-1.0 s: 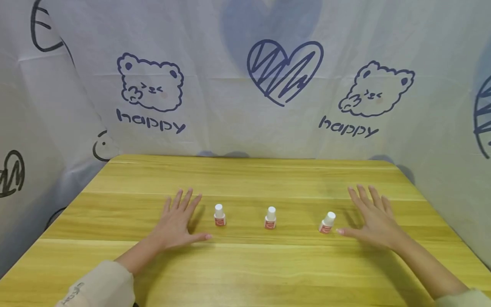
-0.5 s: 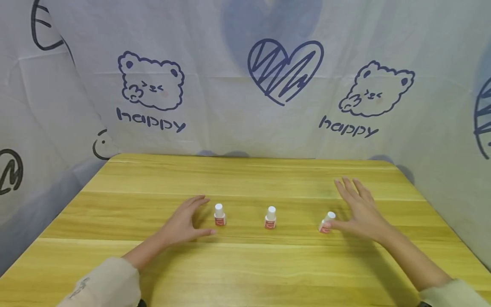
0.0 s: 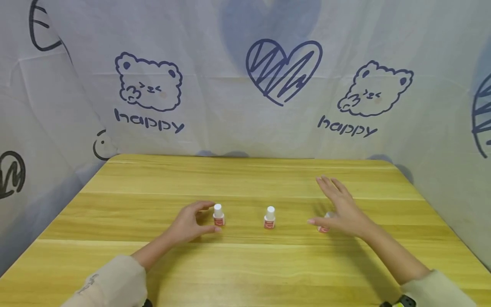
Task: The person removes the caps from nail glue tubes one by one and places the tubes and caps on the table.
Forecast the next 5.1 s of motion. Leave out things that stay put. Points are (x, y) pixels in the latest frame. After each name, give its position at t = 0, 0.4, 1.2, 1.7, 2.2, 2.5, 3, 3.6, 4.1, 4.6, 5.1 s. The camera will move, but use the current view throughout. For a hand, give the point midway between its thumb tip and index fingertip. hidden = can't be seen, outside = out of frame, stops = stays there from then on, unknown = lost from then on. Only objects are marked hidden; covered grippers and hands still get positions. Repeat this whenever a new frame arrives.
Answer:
right hand: (307, 196) (296, 196) (269, 197) (253, 199) (244, 201) (237, 201) (226, 202) (218, 204) (216, 205) stops

